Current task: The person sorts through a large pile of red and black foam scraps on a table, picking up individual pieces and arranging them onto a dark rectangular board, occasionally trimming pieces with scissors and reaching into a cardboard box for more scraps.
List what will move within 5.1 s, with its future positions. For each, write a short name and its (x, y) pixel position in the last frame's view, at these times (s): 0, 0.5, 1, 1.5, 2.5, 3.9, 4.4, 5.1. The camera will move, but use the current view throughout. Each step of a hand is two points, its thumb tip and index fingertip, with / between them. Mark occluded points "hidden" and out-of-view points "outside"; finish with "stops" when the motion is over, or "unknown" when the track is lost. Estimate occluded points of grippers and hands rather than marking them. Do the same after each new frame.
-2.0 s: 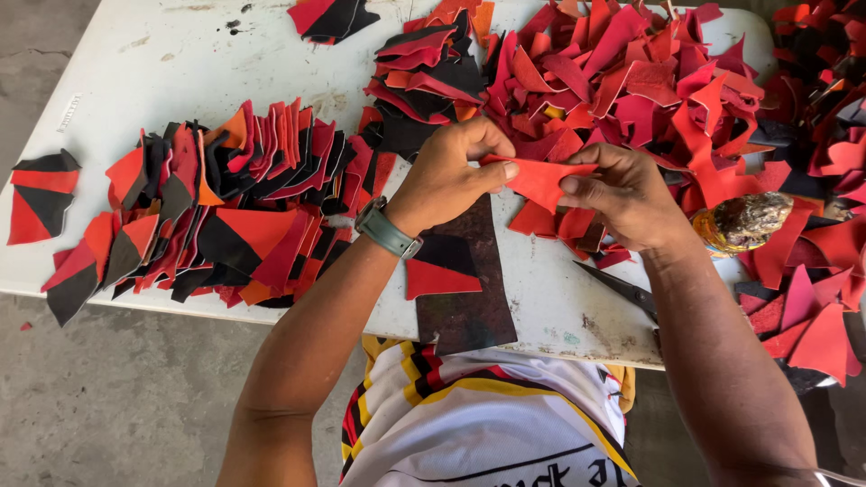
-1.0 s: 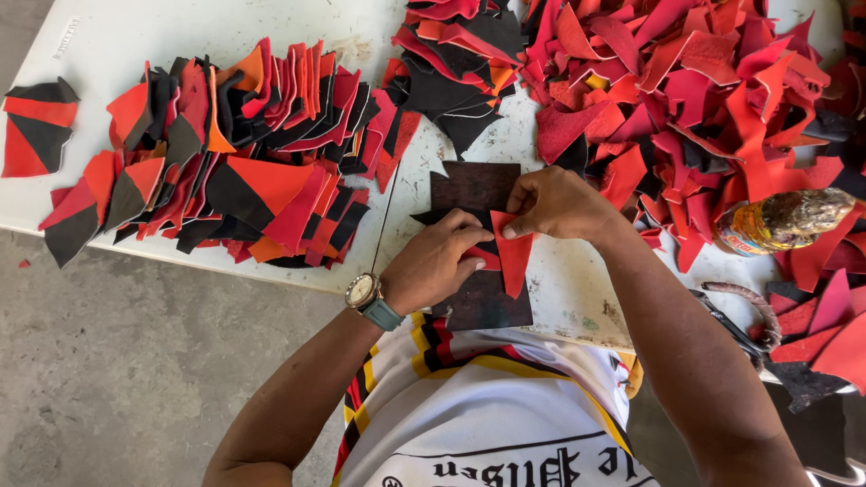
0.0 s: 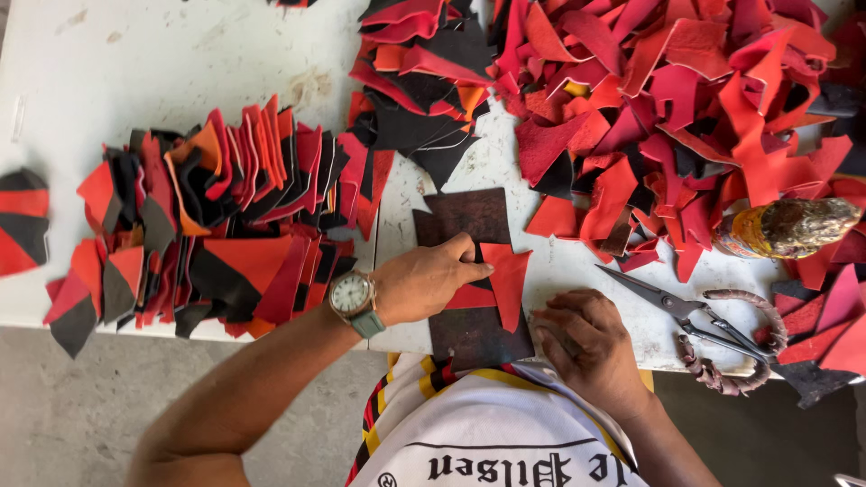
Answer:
notched red triangular scrap: (506, 280) (508, 280) (508, 279) (509, 279) (506, 283) (591, 173) stops
red and black two-piece patch: (467, 281) (455, 287) (447, 270) (448, 272) (455, 282) (455, 292) (457, 297) (452, 305)
left hand: (451, 285)/(484, 271) (455, 258)/(494, 263) (467, 322)/(488, 272) (467, 316)/(501, 287) (482, 314)/(500, 296) (434, 226)/(436, 201) (432, 282)/(421, 257) (430, 287)/(419, 256)
right hand: (539, 333)/(536, 311) (538, 335)/(533, 312) (539, 340)/(532, 321) (561, 326)/(560, 315) (519, 294)/(533, 265) (681, 336)/(697, 310) (671, 339)/(676, 311) (683, 335)/(682, 304)

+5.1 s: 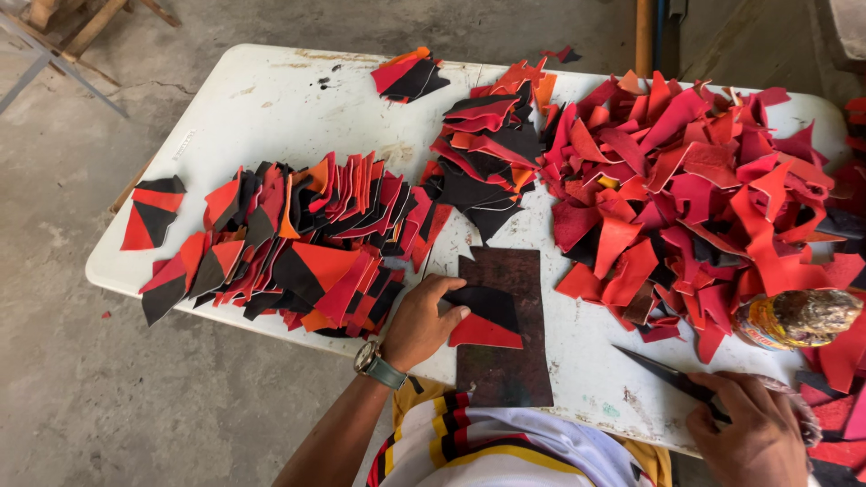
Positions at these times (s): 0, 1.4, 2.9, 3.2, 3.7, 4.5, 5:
tapered red scrap strip: hidden hidden hidden hidden hidden (567, 242) (564, 276)
red and black two-piece patch: (484, 318) (541, 318) stops
left hand: (466, 310)/(461, 283) (494, 283)/(490, 266) (608, 178)/(614, 152) (655, 288)/(658, 266) (715, 228)/(722, 231) (563, 231)/(558, 229) (551, 268)/(546, 258)
right hand: (700, 407)/(699, 375) (637, 300)/(639, 286) (586, 362)/(585, 335) (584, 363)/(583, 341) (585, 362)/(585, 335) (580, 336)/(589, 303) (560, 310)/(569, 296)

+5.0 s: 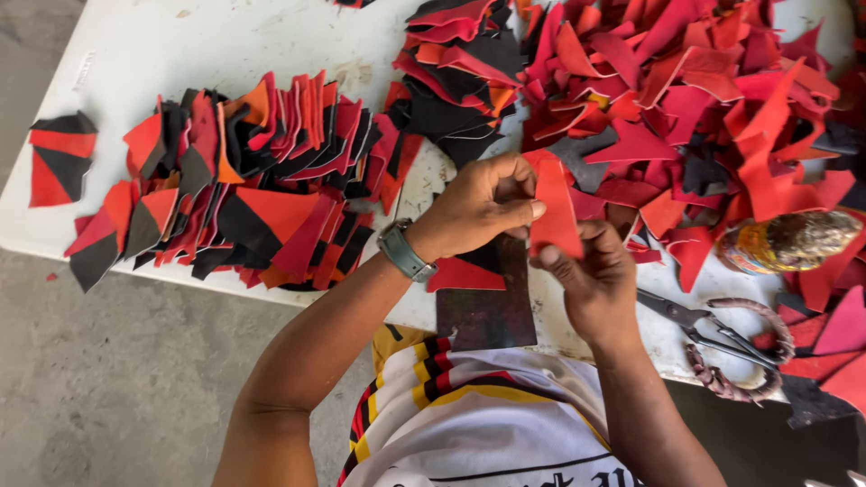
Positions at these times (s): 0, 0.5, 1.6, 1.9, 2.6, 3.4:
tapered red scrap strip: (553, 212) (528, 279) (512, 260) stops
left hand: (540, 204)/(534, 193) (448, 276)/(445, 252) (459, 297)/(472, 271) (461, 296)/(474, 270) (444, 284)/(417, 220) (445, 281)/(413, 210)
right hand: (548, 251)/(558, 234) (549, 262)/(543, 239) (532, 277)/(539, 278) (529, 280)/(540, 277) (537, 303)/(545, 282) (524, 299)/(536, 267)

